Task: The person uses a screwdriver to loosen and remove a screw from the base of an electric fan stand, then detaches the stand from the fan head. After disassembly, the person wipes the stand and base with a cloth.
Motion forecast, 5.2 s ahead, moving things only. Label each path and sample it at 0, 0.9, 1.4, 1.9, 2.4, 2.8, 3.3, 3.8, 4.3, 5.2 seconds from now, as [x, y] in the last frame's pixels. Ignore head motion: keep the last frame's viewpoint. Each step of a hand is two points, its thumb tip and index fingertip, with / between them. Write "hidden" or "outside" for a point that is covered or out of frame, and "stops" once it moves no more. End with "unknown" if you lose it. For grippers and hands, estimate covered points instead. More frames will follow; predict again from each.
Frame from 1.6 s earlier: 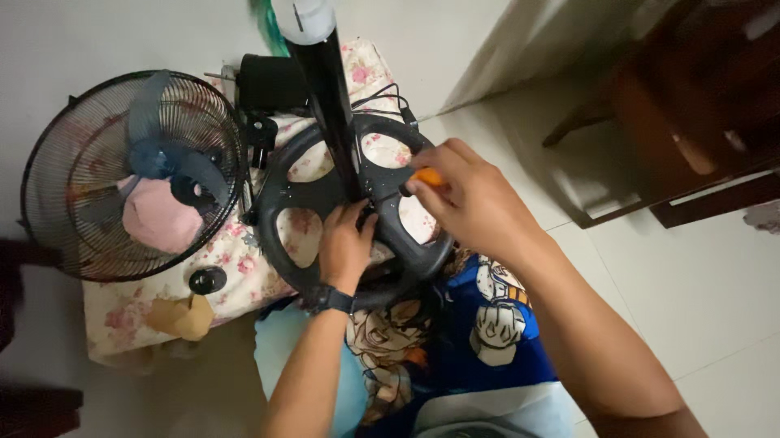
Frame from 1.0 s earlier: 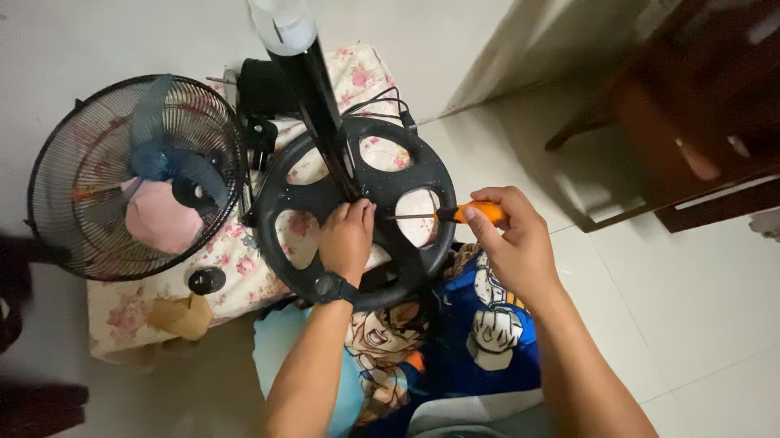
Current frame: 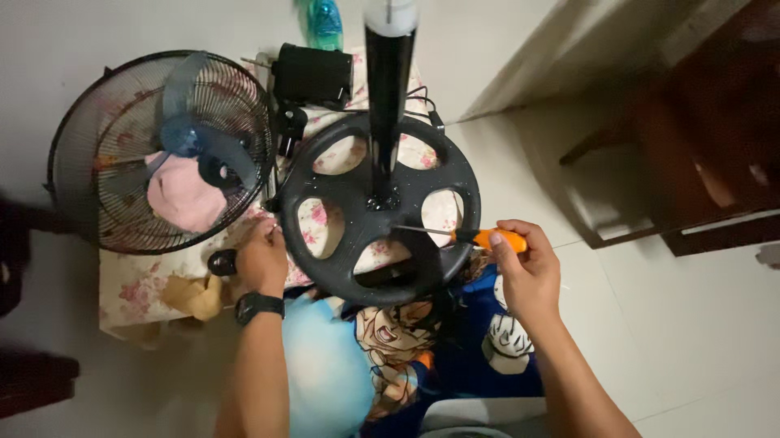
orange-handled screwdriver: [466, 236] [474, 239] [480, 236] [488, 240] [494, 238] [486, 247] [445, 258] [433, 249] [434, 247] [459, 402]
black fan stand pole: [386, 103] [386, 103] [386, 103] [384, 100] [305, 69] [212, 164] [249, 216] [271, 228] [280, 253] [261, 195]
left hand: [277, 227]/[272, 222] [269, 242]/[267, 234] [287, 226]/[279, 212] [395, 170]/[379, 148] [371, 151]/[353, 121] [261, 171]/[248, 147] [217, 218]/[249, 199] [243, 217]/[284, 204] [259, 229]/[302, 219] [256, 146]/[278, 149]
right hand: [494, 238]/[498, 226] [507, 241]/[509, 231] [514, 238]/[517, 228] [524, 243]/[526, 235] [530, 244]/[532, 235] [505, 265]/[512, 257] [440, 290]/[451, 273] [428, 284]/[434, 264] [428, 279]/[439, 247] outside/[516, 425]

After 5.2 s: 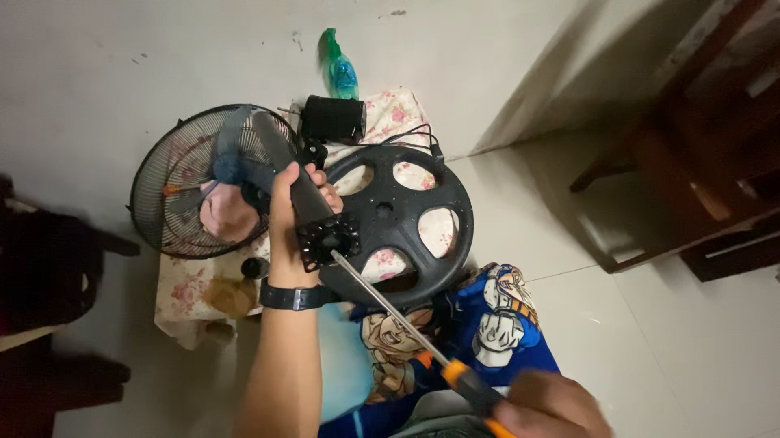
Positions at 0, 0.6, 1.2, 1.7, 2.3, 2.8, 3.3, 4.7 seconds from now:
orange-handled screwdriver: [451, 369] [406, 313] [394, 314] [393, 318] [410, 315] [427, 298] [416, 345] [410, 332]
black fan stand pole: [296, 183] [342, 190] [314, 165] [316, 165] [330, 168] [339, 171] [331, 175] [319, 187]
left hand: [293, 164]/[308, 168] [359, 236]/[375, 220] [317, 197]/[325, 196] [323, 201]/[331, 197] [334, 205]/[346, 201] [344, 211]/[355, 207] [333, 208]/[344, 210] [374, 259]/[379, 246]
right hand: [493, 412]/[498, 385] [397, 334]/[404, 300] [380, 350]/[392, 311] [388, 366]/[399, 333] [394, 348]/[424, 316] [406, 324]/[435, 289] [391, 425]/[430, 363] [399, 343]/[418, 314]

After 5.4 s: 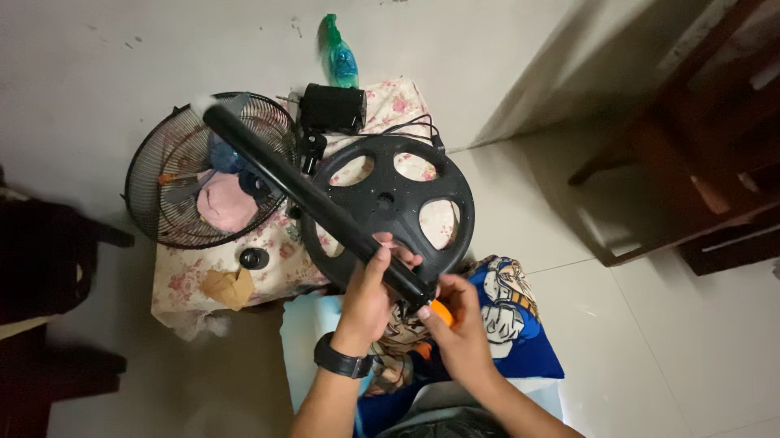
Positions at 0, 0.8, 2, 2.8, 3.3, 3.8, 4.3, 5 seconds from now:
orange-handled screwdriver: [439, 311] [571, 282] hidden [424, 301] [447, 286] [448, 282] [444, 249] [445, 245]
black fan stand pole: [312, 201] [408, 279] [328, 265] [282, 198] [134, 223] [353, 261] [358, 274] [370, 276]
left hand: [378, 251]/[389, 239] [256, 260]/[275, 259] [195, 227]/[208, 203] [366, 241]/[359, 229] [127, 217]/[157, 197] [354, 284]/[376, 280] [365, 299]/[381, 295] [371, 303]/[395, 304]
right hand: [423, 309]/[440, 276] [553, 266]/[552, 254] [455, 267]/[435, 270] [429, 282]/[419, 297] [472, 294]/[464, 306] [453, 297]/[456, 294] [446, 286]/[455, 264] [465, 321]/[464, 314]

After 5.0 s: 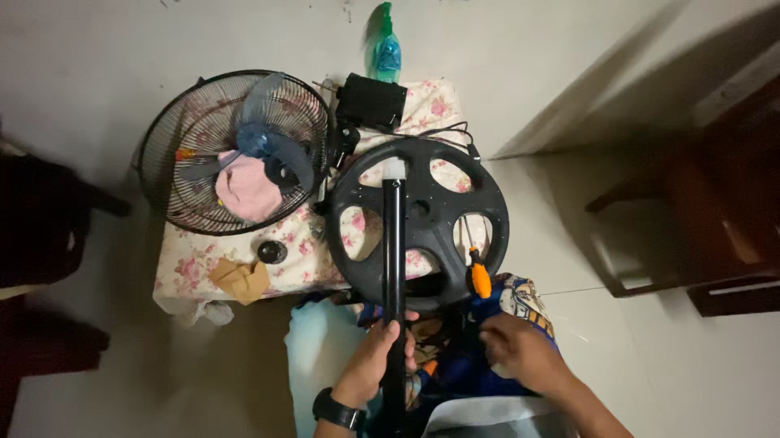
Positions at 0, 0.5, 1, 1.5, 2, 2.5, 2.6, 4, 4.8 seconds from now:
black fan stand pole: [394, 286] [391, 294] [374, 303] [392, 284] [394, 267] [388, 272] [388, 270] [411, 249] [399, 259]
pink cloth: [246, 187] [246, 187] [246, 187] [246, 187] [246, 187] [244, 192] [244, 188] [424, 252] [433, 276]
left hand: [395, 316]/[416, 317] [395, 321]/[414, 320] [381, 332]/[402, 326] [400, 327]/[408, 315] [272, 196]/[267, 193] [237, 199]/[240, 192] [232, 200]/[231, 187] [407, 279]/[400, 268] [440, 293]/[435, 287]
right hand: [488, 342]/[486, 334] [534, 417]/[541, 391] [563, 437]/[565, 430] [402, 377]/[407, 310] [422, 347]/[421, 307] [415, 347]/[420, 309] [417, 347]/[421, 311] [432, 337]/[438, 298] [429, 343]/[430, 325]

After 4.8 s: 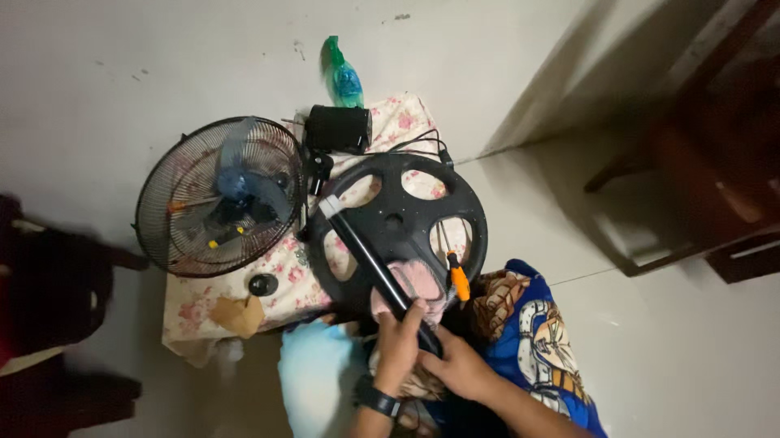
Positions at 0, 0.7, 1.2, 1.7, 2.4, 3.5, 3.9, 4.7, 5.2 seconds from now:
black fan stand pole: [381, 277] [385, 299] [376, 289] [407, 268] [402, 245] [411, 253] [426, 250] [430, 256] [447, 279]
pink cloth: [412, 290] [477, 263] [395, 338] [428, 322] [410, 304] [410, 312] [415, 296] [417, 299] [450, 211]
left hand: [421, 306]/[419, 301] [376, 293]/[397, 287] [359, 293]/[413, 306] [392, 308]/[418, 291] [437, 335]/[423, 300] [427, 356]/[435, 347] [435, 329]/[435, 320] [440, 331]/[432, 312] [456, 351]/[458, 346]
right hand: [420, 357]/[422, 338] [489, 293]/[479, 299] [395, 386]/[388, 367] [426, 333]/[433, 300] [410, 317]/[413, 282] [418, 315]/[412, 298] [414, 301]/[418, 280] [418, 289]/[417, 276] [468, 172]/[456, 173]

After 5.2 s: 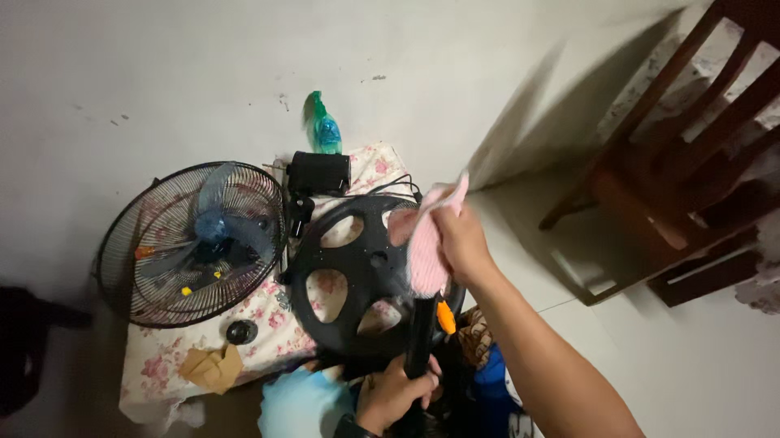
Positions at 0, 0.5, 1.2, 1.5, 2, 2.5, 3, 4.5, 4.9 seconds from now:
black fan stand pole: [424, 307] [413, 292] [408, 276] [409, 269] [410, 283] [389, 270] [406, 266] [331, 294] [340, 296]
pink cloth: [428, 240] [403, 306] [397, 338] [396, 327] [408, 241] [378, 327] [387, 327] [379, 372] [387, 388]
left hand: [436, 378]/[437, 373] [424, 373]/[429, 380] [423, 362]/[411, 323] [418, 364]/[408, 342] [420, 366]/[423, 367] [399, 338]/[383, 303] [402, 336]/[388, 317] [318, 274]/[338, 269] [319, 275]/[354, 278]
right hand: [442, 203]/[430, 205] [405, 285]/[402, 281] [396, 318]/[395, 309] [405, 306]/[405, 296] [425, 215]/[410, 219] [378, 316]/[380, 299] [386, 317]/[382, 304] [376, 357]/[373, 355] [380, 361]/[371, 360]

